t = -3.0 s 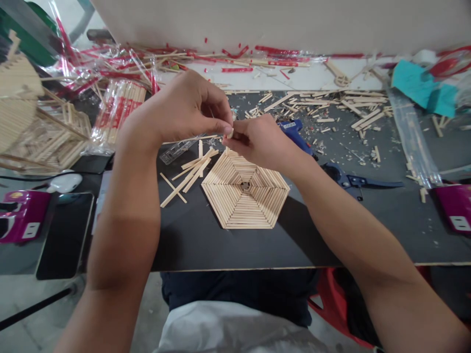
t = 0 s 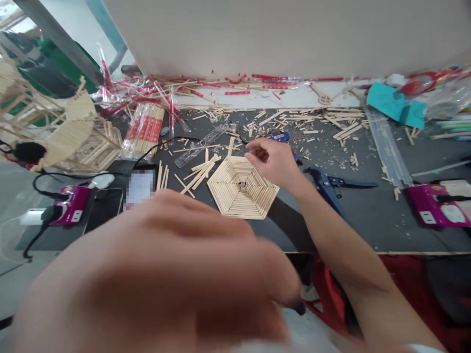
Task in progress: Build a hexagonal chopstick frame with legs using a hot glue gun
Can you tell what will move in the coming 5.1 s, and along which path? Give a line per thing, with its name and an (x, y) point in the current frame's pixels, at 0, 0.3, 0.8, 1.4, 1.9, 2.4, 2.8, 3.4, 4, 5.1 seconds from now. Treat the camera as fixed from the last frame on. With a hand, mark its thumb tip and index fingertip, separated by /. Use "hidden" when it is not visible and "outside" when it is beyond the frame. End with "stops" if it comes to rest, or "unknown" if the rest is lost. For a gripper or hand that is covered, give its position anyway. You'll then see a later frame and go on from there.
right hand: (246, 157)/(244, 152) (236, 153)/(234, 147) (227, 152)/(231, 151) (226, 151)/(233, 156) stops

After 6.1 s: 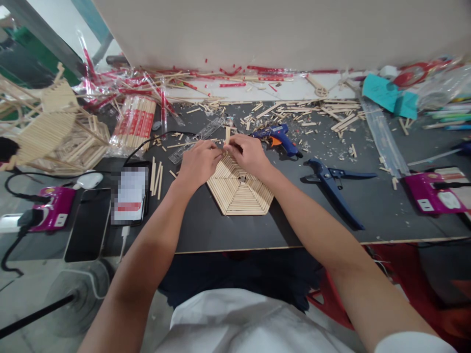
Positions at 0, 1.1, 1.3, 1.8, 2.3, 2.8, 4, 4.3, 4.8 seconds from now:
short chopstick leg piece: hidden hidden hidden hidden hidden hidden (261, 157) (256, 163) (240, 150)
left hand: (220, 155)/(222, 157) (220, 155)/(222, 157) (220, 155)/(222, 158) (219, 155)/(222, 154) (217, 152)/(220, 148) (206, 155)/(207, 158) (240, 165)/(240, 163) (243, 166)/(244, 165) (252, 163)/(244, 157)
right hand: (223, 144)/(230, 152) (222, 145)/(230, 152) (222, 144)/(230, 152) (221, 145)/(230, 151) (234, 137)/(237, 135) (275, 172)/(275, 172) (258, 159)/(259, 156) (253, 165)/(254, 163) (269, 147)/(270, 143)

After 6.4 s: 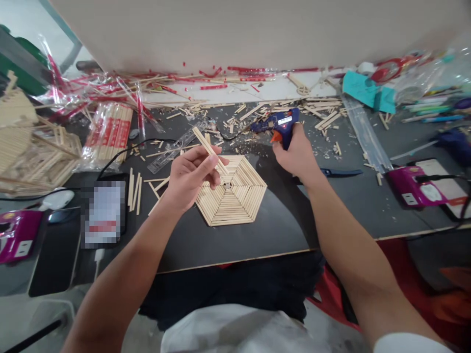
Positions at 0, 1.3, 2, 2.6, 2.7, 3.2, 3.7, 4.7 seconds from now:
short chopstick leg piece: (209, 150) (221, 156) (221, 156) (222, 157) (223, 157) (223, 157) (222, 158) (227, 161)
blue hot glue gun with orange trigger: (281, 125) (275, 133) (276, 133) (276, 132) (275, 132) (274, 134) (275, 133) (287, 136)
left hand: (221, 156)/(220, 154) (227, 170)/(220, 169) (227, 171)/(221, 169) (227, 171)/(221, 170) (227, 171)/(221, 170) (227, 171)/(221, 171) (227, 171)/(221, 171) (223, 170)/(228, 176)
right hand: (271, 143)/(280, 129) (279, 147)/(280, 144) (281, 146)/(281, 142) (280, 147)/(280, 142) (280, 147)/(279, 142) (279, 146)/(276, 141) (282, 148)/(282, 144) (228, 171)/(226, 155)

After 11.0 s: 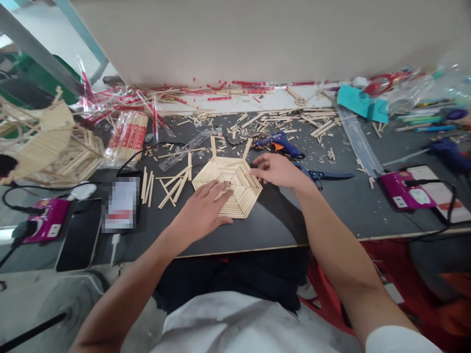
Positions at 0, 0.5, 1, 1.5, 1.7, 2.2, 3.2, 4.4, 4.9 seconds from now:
short chopstick leg piece: (247, 149) (245, 152) (250, 159) (251, 162) (250, 163) (250, 162) (250, 162) stops
left hand: (231, 219)/(234, 194) (221, 222)/(225, 196) (212, 223)/(219, 201) (213, 222)/(219, 202) (212, 222)/(219, 202) (213, 222)/(219, 203) (214, 224)/(220, 203) stops
right hand: (249, 172)/(253, 168) (239, 180)/(256, 185) (249, 184)/(258, 190) (247, 160)/(243, 157) stops

